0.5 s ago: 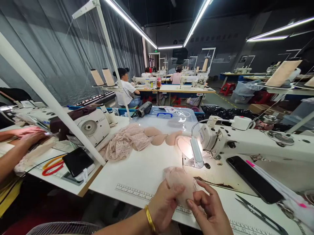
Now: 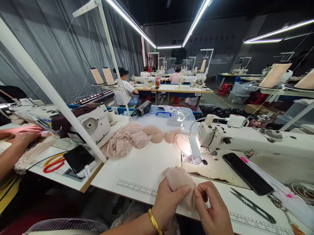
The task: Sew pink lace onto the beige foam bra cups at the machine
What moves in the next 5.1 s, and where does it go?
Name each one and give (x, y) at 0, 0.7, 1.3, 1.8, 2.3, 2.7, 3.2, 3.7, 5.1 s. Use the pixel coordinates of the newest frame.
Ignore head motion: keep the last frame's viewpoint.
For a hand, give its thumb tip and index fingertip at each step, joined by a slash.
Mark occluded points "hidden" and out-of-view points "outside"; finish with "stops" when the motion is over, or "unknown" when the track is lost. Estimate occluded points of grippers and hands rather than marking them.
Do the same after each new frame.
beige foam bra cup with pink lace: (182, 185) (181, 186) (181, 192) (176, 181) (180, 177) (183, 183) (178, 178) (182, 183) (179, 180)
left hand: (191, 187)/(185, 177) (191, 186)/(186, 176) (190, 190)/(186, 180) (186, 180)/(180, 172) (184, 174)/(183, 169) (189, 182)/(186, 171) (188, 179)/(182, 168) (195, 189)/(189, 175) (190, 183)/(186, 177)
right hand: (197, 191)/(198, 199) (200, 189)/(200, 192) (213, 174)/(212, 181) (195, 194)/(198, 202) (195, 195)/(190, 194) (194, 184)/(185, 181) (193, 189)/(194, 191) (200, 190)/(196, 192) (195, 195)/(195, 205)

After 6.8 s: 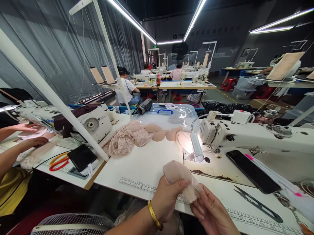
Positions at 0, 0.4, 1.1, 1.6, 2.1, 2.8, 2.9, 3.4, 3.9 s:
left hand: (190, 181)/(188, 176) (194, 185)/(195, 184) (190, 179)/(188, 174) (193, 184)/(190, 185) (194, 185)/(189, 187) (193, 185)/(190, 187) (194, 186)/(191, 190) (190, 183)/(184, 177) (192, 185)/(187, 182)
right hand: (203, 192)/(195, 193) (200, 192)/(190, 183) (210, 192)/(206, 196) (200, 195)/(200, 200) (202, 197)/(202, 200) (201, 196)/(203, 197) (201, 195)/(202, 203) (216, 183)/(218, 189) (200, 196)/(200, 199)

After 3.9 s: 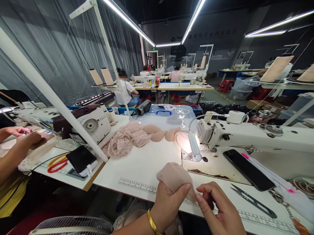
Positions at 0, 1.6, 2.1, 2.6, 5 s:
beige foam bra cup with pink lace: (176, 180) (176, 179) (177, 180) (175, 178) (181, 174)
left hand: (190, 183)/(185, 181) (186, 179)/(183, 174) (189, 182)/(186, 181) (185, 178)/(183, 177) (181, 166)/(186, 171)
right hand: (198, 194)/(198, 197) (208, 194)/(208, 200) (198, 193)/(198, 205) (201, 196)/(202, 193) unknown

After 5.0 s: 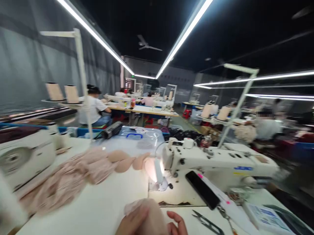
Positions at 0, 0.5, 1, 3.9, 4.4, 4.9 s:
beige foam bra cup with pink lace: (147, 215) (158, 207) (165, 201) (166, 194) (164, 193) (163, 190)

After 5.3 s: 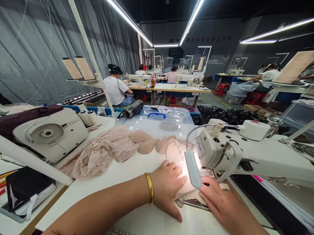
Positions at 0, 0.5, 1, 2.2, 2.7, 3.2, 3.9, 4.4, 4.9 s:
beige foam bra cup with pink lace: (186, 181) (188, 187) (188, 189) (193, 190) (193, 187) (194, 185) (193, 183) stops
left hand: (181, 220)/(183, 188) (179, 198)/(182, 191) (177, 189)/(182, 193) unknown
right hand: (205, 193)/(196, 185) (205, 192)/(194, 191) (213, 200)/(216, 213) (204, 188)/(195, 177) (203, 189)/(195, 177) (204, 188)/(196, 176) (209, 186)/(209, 186) (210, 187)/(209, 182) (208, 191)/(205, 184)

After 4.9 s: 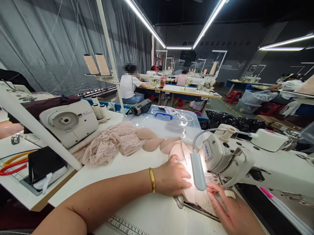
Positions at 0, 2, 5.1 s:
beige foam bra cup with pink lace: (193, 184) (182, 168) (158, 177)
left hand: (183, 188)/(181, 185) (184, 189)/(187, 190) (166, 229)/(178, 188)
right hand: (210, 196)/(207, 188) (204, 194)/(197, 185) unknown

